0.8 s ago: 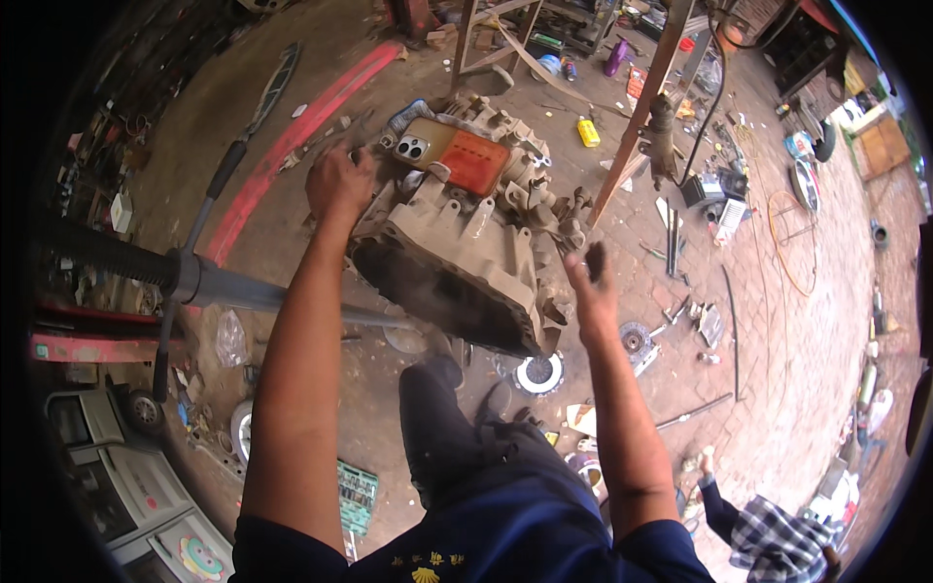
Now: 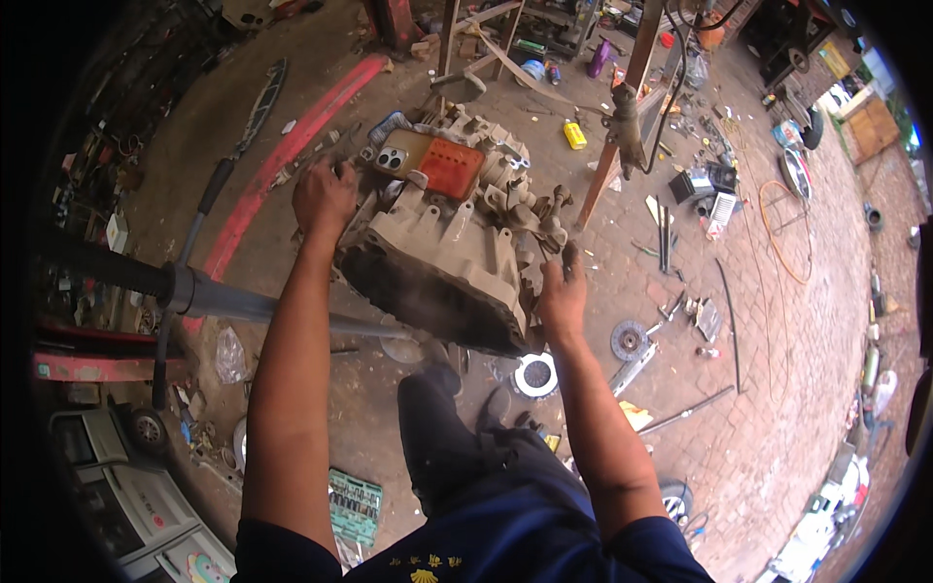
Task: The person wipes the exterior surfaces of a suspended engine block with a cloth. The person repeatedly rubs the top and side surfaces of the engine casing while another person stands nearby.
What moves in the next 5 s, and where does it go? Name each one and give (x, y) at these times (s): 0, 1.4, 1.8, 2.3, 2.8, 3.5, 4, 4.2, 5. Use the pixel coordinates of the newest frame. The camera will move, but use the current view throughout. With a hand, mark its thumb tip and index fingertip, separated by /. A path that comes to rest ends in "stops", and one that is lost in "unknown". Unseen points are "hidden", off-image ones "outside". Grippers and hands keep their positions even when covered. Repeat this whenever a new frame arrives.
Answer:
right hand: (548, 262)/(562, 244) (573, 273)/(561, 245) (554, 262)/(563, 219) (525, 249)/(527, 215) (515, 188)/(537, 190) (504, 173)/(529, 190) (508, 172)/(527, 186) (507, 175)/(526, 187) (514, 178)/(527, 189)

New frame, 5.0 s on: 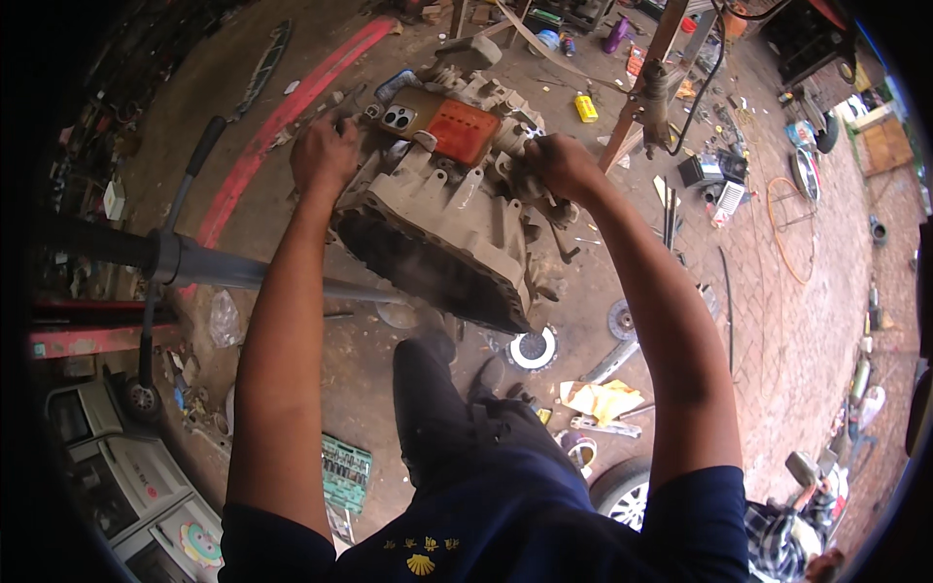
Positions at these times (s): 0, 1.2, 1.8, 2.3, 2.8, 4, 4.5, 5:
left hand: (347, 120)/(342, 117) (341, 121)/(337, 116) (338, 119)/(331, 115) (335, 120)/(328, 115) (338, 120)/(326, 117) (360, 109)/(344, 122) (378, 109)/(349, 117) (373, 112)/(351, 120)
right hand: (525, 147)/(538, 159) (524, 209)/(547, 185) (526, 207)/(547, 184) (525, 207)/(545, 185) (527, 210)/(550, 189) stops

